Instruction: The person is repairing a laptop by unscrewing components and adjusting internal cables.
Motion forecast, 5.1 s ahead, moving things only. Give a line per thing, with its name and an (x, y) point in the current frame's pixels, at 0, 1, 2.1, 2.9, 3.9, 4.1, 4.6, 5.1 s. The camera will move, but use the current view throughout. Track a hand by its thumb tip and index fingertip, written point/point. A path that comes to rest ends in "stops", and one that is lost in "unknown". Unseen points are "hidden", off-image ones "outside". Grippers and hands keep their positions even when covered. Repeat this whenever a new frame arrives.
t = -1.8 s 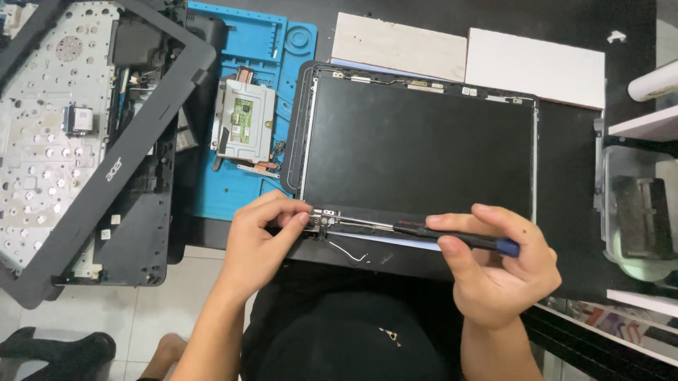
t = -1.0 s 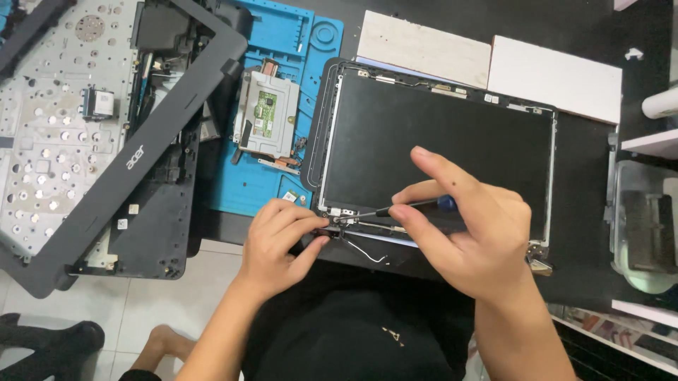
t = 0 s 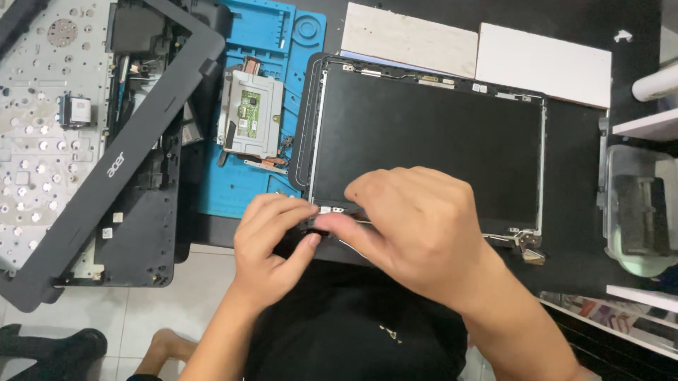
black screwdriver with blue cap: (362, 209) (352, 229) (343, 227) (441, 209) (500, 209) (478, 221) (425, 225) (427, 228)
left hand: (317, 236)/(314, 211) (344, 235)/(350, 211) (342, 228)/(342, 216) (282, 214)/(285, 203) (285, 210)/(284, 204) (281, 199)/(285, 198) (282, 201)/(288, 201) (287, 203)/(292, 203)
right hand: (330, 221)/(342, 182) (353, 239)/(358, 216) (347, 238)/(335, 207) (477, 213)/(503, 180) (559, 218)/(593, 205) (537, 233)/(575, 219) (486, 246)/(524, 223) (490, 247)/(527, 226)

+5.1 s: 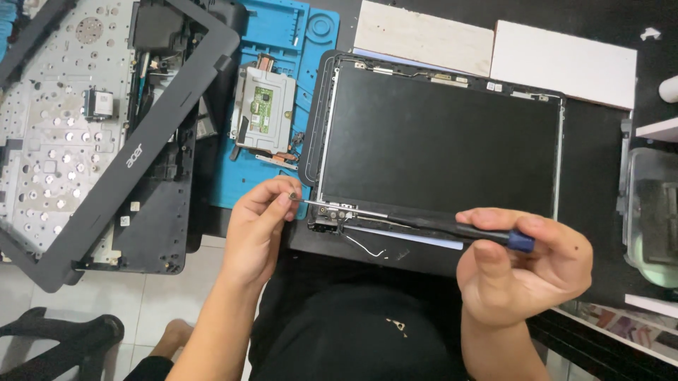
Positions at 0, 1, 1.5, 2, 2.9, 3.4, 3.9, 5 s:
black screwdriver with blue cap: (424, 223) (414, 225) (424, 232) (428, 231) (367, 207) (361, 201) (343, 198) (321, 208)
left hand: (288, 195)/(294, 195) (289, 198)/(297, 193) (304, 211)/(305, 199) (306, 212)/(306, 201) (270, 227)/(284, 204) (276, 225)/(285, 204) (282, 222)/(287, 204) (319, 219)/(325, 193)
right hand: (486, 244)/(527, 224) (464, 246)/(493, 223) (476, 256)/(515, 228) (482, 256)/(521, 224) (373, 202)/(395, 172) (368, 196)/(386, 164) (344, 197)/(353, 162) (314, 205)/(323, 180)

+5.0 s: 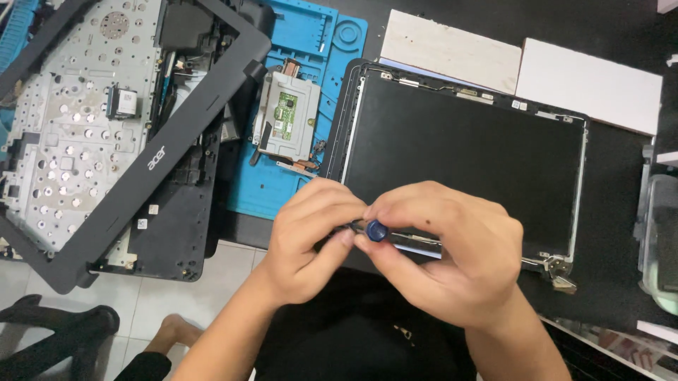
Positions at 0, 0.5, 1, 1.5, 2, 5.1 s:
left hand: (357, 235)/(367, 210) (367, 237)/(367, 211) (366, 239)/(365, 216) (365, 239)/(357, 220) (347, 241)/(351, 217) (304, 214)/(310, 205)
right hand: (363, 226)/(382, 205) (363, 237)/(385, 219) (355, 238)/(379, 215) (352, 240)/(356, 221) (346, 251)/(354, 230) unknown

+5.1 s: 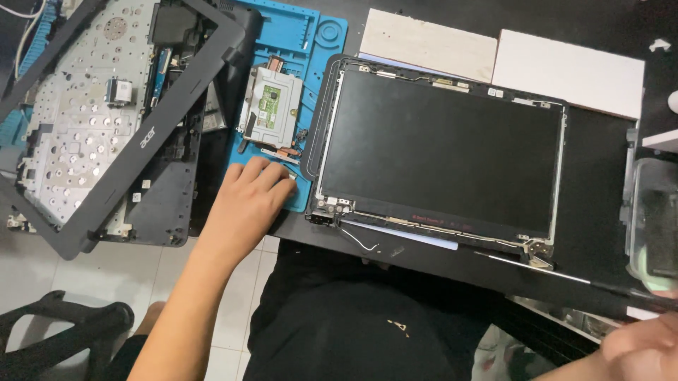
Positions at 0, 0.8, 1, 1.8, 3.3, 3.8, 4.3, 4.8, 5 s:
black screwdriver with blue cap: hidden (621, 324) (634, 350) (643, 347) outside outside outside outside outside
small laptop screw: hidden hidden (483, 275) (486, 266) hidden (551, 218) stops
left hand: (282, 197)/(288, 188) (416, 288)/(415, 285) (474, 272)/(476, 274) (479, 261)/(485, 263) (550, 223)/(550, 220) (541, 215)/(547, 216) stops

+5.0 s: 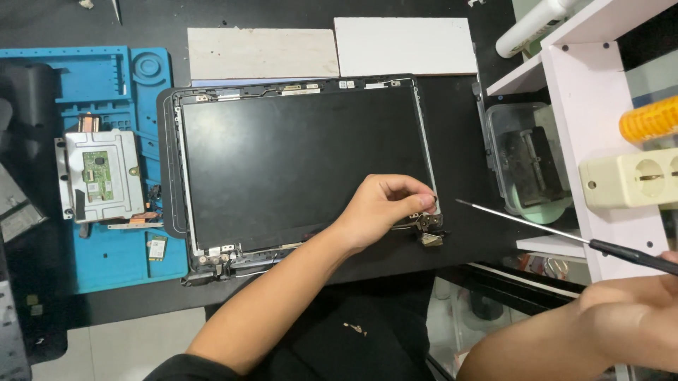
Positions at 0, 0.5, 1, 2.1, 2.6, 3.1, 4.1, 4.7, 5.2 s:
black screwdriver with blue cap: (599, 246) (580, 251) (574, 247) (583, 254) (575, 260) (583, 256) (538, 228) (527, 234) (519, 224)
left hand: (427, 201)/(433, 200) (428, 204)/(434, 204) (427, 205)/(433, 206) (424, 199)/(430, 200) (423, 199)/(428, 203) (438, 220)/(441, 218) (428, 232)/(431, 223) (428, 233)/(429, 225) (419, 229)/(422, 225)
right hand: outside/(671, 267) (669, 279)/(668, 265) (647, 269)/(664, 256) (652, 285)/(672, 272) (639, 294)/(646, 278) (646, 286)/(660, 270) (560, 229)/(614, 214) (549, 219)/(597, 209) (537, 212)/(585, 199)

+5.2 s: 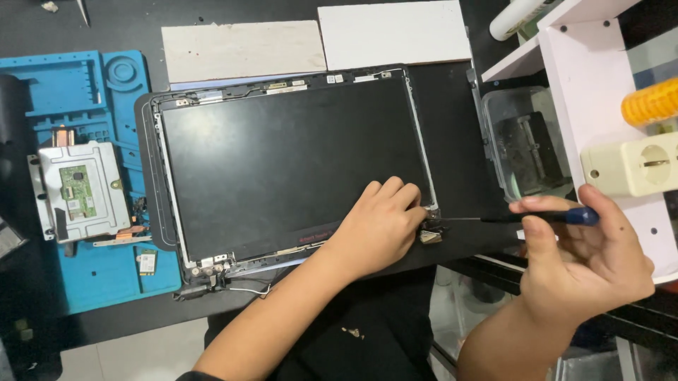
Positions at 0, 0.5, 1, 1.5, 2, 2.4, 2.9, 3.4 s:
black screwdriver with blue cap: (514, 218) (510, 218) (504, 224) (507, 241) (504, 230) (502, 226) (498, 229) (500, 223)
left hand: (413, 226)/(417, 222) (410, 223)/(412, 222) (406, 225)/(413, 223) (497, 252)/(504, 230) (502, 259)/(510, 222) (487, 239)/(496, 222) (483, 241)/(495, 224) (395, 278)/(393, 258)
right hand: (532, 205)/(580, 189) (549, 232)/(589, 217) (560, 235)/(579, 223) (521, 212)/(550, 229) (536, 221)/(565, 212) (532, 225)/(549, 204) (517, 229)/(543, 201) (529, 214)/(565, 201)

